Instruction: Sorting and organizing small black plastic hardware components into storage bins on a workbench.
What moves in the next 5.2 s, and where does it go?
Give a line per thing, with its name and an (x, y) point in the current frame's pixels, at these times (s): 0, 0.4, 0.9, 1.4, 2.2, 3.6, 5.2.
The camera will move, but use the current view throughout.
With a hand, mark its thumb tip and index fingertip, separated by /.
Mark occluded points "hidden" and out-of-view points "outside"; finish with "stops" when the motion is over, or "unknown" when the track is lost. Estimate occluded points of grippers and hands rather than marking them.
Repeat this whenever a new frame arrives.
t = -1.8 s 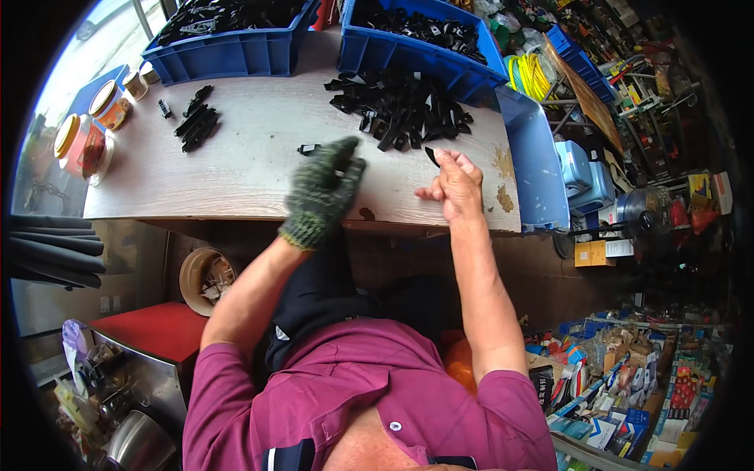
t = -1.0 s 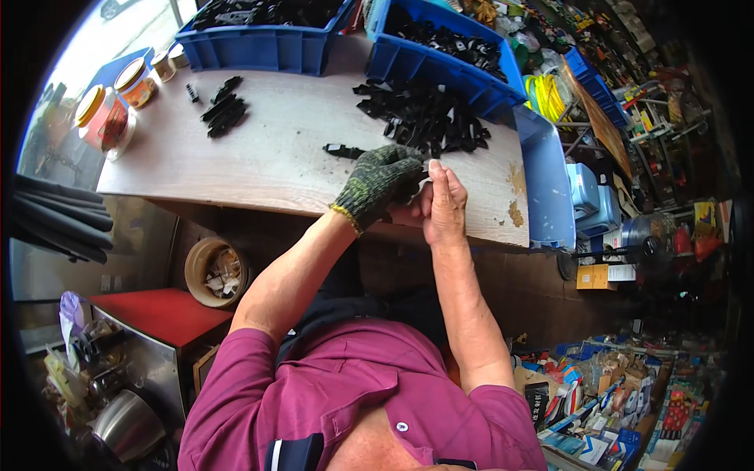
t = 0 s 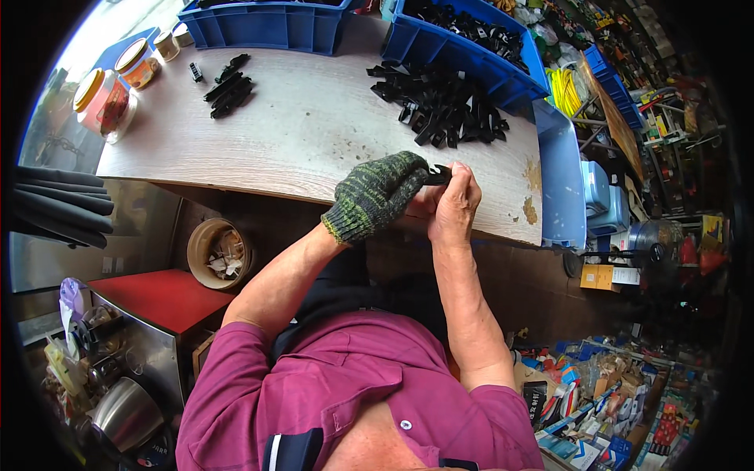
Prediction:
small black plastic clip: (444, 171) (483, 166) (521, 162) hidden hidden hidden hidden
long black plastic piece: (431, 179) (471, 167) (509, 157) hidden hidden hidden hidden
small black plastic clip: hidden hidden hidden hidden (475, 146) (477, 159) (462, 170)
long black plastic piece: (233, 100) (233, 100) hidden hidden (272, 79) (327, 101) (365, 118)
left hand: (417, 181)/(421, 165) (441, 182)/(438, 167) (228, 111)/(238, 89) (249, 91)/(262, 72) (279, 90)/(272, 87) (373, 163)/(377, 141) (354, 124)/(352, 112)
right hand: (459, 162)/(445, 168) (462, 167)/(458, 185) (531, 157)/(522, 166) (501, 142)/(504, 146) (484, 137)/(484, 141) (479, 148)/(481, 152) (478, 161)/(466, 182)

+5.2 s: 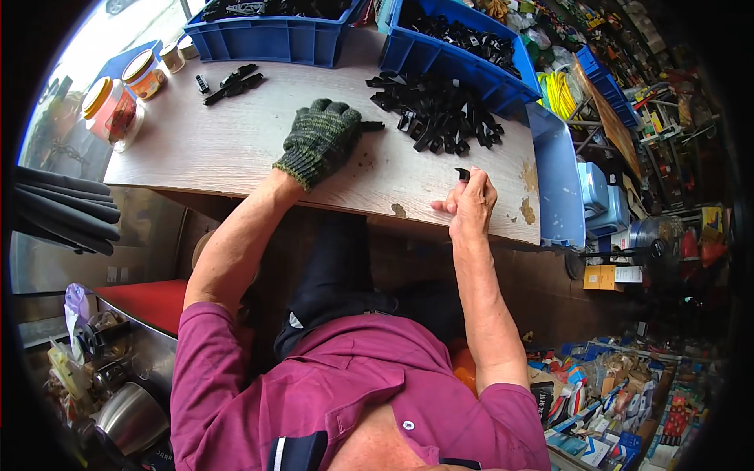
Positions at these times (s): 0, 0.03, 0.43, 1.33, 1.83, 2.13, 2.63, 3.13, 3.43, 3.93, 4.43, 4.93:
small black plastic clip: (462, 174) (462, 174) (462, 177) (517, 175) hidden hidden hidden hidden hidden hidden hidden hidden
long black plastic piece: (368, 126) (370, 128) (448, 183) (506, 169) hidden hidden hidden hidden hidden hidden hidden hidden
small black plastic clip: hidden hidden hidden hidden hidden (435, 146) (442, 150) (448, 154) (448, 159) (444, 160) (443, 169) (442, 169)
long black plastic piece: (244, 85) (244, 85) (244, 85) (244, 85) (244, 85) (244, 85) (244, 85) (246, 80) (271, 97) (425, 165) (432, 172) (431, 173)
left hand: (357, 133)/(355, 121) (360, 137)/(359, 125) (434, 180)/(434, 173) (411, 136)/(413, 123) (408, 125)/(408, 120) (418, 124)/(414, 119) (440, 162)/(438, 146) (256, 86)/(250, 80) (276, 97)/(265, 96) (409, 167)/(408, 156) (421, 165)/(419, 155) (416, 168)/(413, 162)
right hand: (476, 165)/(466, 186) (476, 165)/(465, 186) (476, 171)/(459, 176) (529, 170)/(517, 181) (499, 158)/(488, 166) (446, 138)/(435, 147) (449, 143)/(437, 145) (458, 145)/(446, 164) (458, 149)/(448, 168) (457, 152)/(440, 165) (457, 159)/(444, 175) (454, 160)/(441, 173)

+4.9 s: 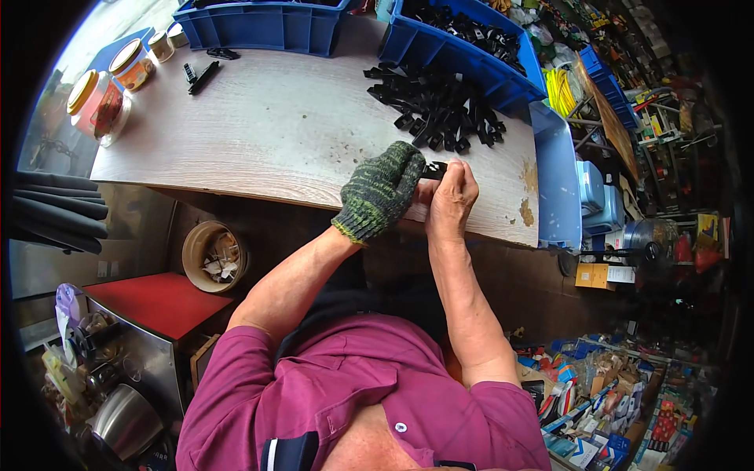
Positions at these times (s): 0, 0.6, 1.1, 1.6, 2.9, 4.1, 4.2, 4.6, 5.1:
small black plastic clip: (441, 167) (454, 168) (553, 178) hidden hidden hidden hidden hidden hidden
long black plastic piece: (430, 172) (440, 168) (556, 174) hidden hidden hidden hidden hidden hidden
long black plastic piece: (204, 78) (204, 78) (204, 78) (204, 78) (268, 95) (439, 186) (437, 185) (440, 180) (443, 173)
left hand: (413, 165)/(411, 159) (417, 149)/(415, 133) (411, 118)/(415, 106) (445, 168)/(446, 141) (270, 101)/(262, 98) (428, 199)/(431, 178) (421, 194)/(427, 175) (427, 173)/(427, 149) (413, 146)/(415, 138)
right hand: (454, 158)/(440, 171) (467, 158)/(458, 176) (549, 173)/(536, 177) (450, 151)/(442, 154) (465, 150)/(446, 165) (459, 166)/(441, 171) (454, 163)/(436, 168) (445, 160)/(437, 177) (471, 163)/(462, 180)

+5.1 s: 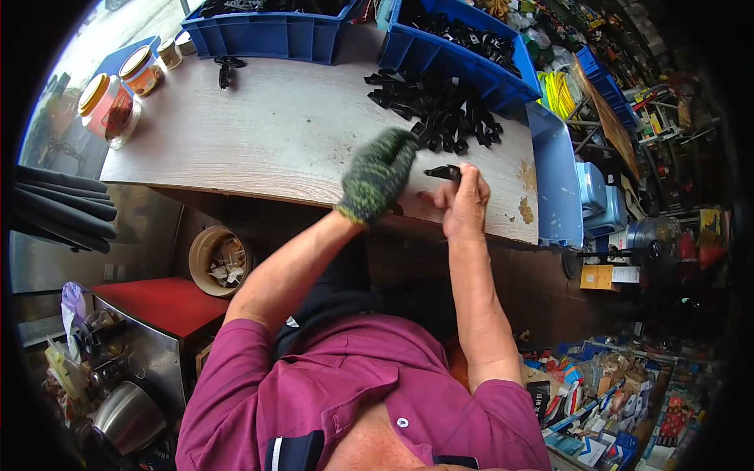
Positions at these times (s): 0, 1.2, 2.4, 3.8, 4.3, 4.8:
small black plastic clip: hidden hidden (449, 165) (443, 168) (495, 167) (534, 168)
long black plastic piece: (224, 74) (224, 74) (229, 75) (433, 172) (441, 171) (527, 159)
left hand: (411, 148)/(413, 140) (444, 164)/(439, 144) (225, 82)/(219, 81) (417, 172)/(417, 166) (432, 172)/(431, 158) (429, 147)/(436, 144)
right hand: (467, 163)/(459, 179) (450, 146)/(437, 153) (460, 157)/(446, 176) (460, 159)/(440, 170) (454, 166)/(446, 183) (546, 166)/(530, 181)

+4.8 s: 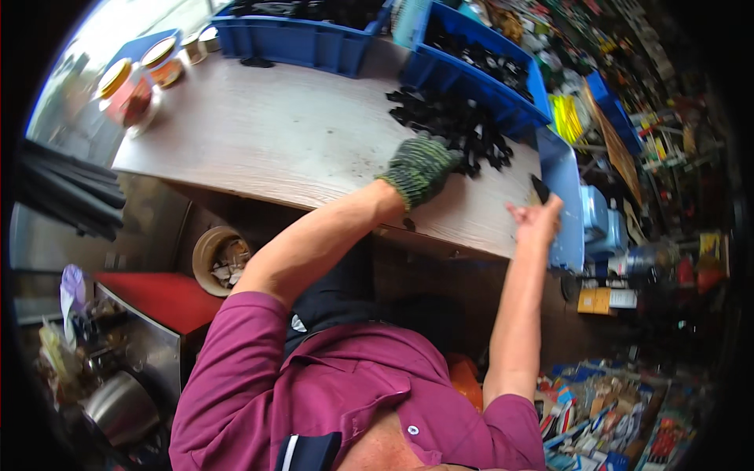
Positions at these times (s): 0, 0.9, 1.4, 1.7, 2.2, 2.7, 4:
small black plastic clip: hidden (456, 169) (450, 173) (446, 175) (450, 178) (450, 180) (455, 190)
long black plastic piece: (257, 62) (257, 62) (257, 62) (257, 62) (301, 94) (369, 151) (450, 190)
left hand: (446, 168)/(454, 165) (454, 154)/(444, 151) (445, 156)/(443, 150) (355, 95)/(342, 81) (300, 93)/(295, 86) (358, 158)/(365, 144) (448, 199)/(447, 166)
right hand: (554, 193)/(538, 206) (458, 171)/(452, 165) (456, 166)/(446, 179) (457, 168)/(443, 182) (461, 169)/(446, 183) (463, 172)/(446, 184) (465, 183)/(461, 203)

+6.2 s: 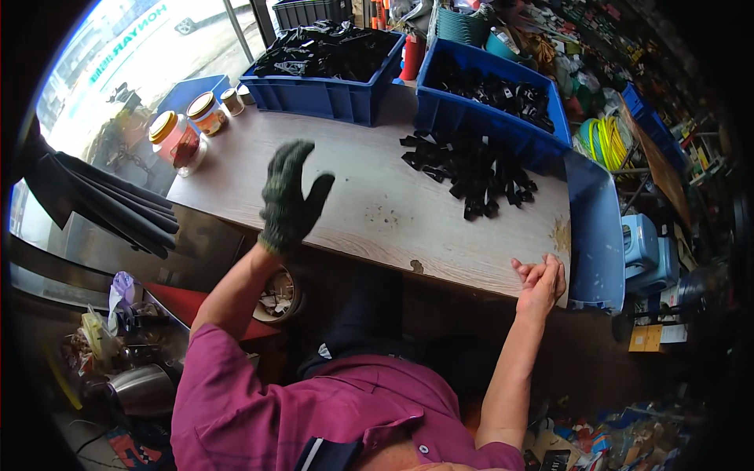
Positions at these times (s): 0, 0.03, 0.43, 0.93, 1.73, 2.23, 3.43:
handful of long black plastic pieces: hidden hidden hidden hidden hidden (342, 57) (310, 69)
left hand: (327, 180)/(313, 150) (328, 162)/(311, 133) (333, 91)/(305, 67) (338, 85)/(309, 65) (354, 60)/(331, 27) (355, 50)/(350, 36) (308, 81)/(301, 72)

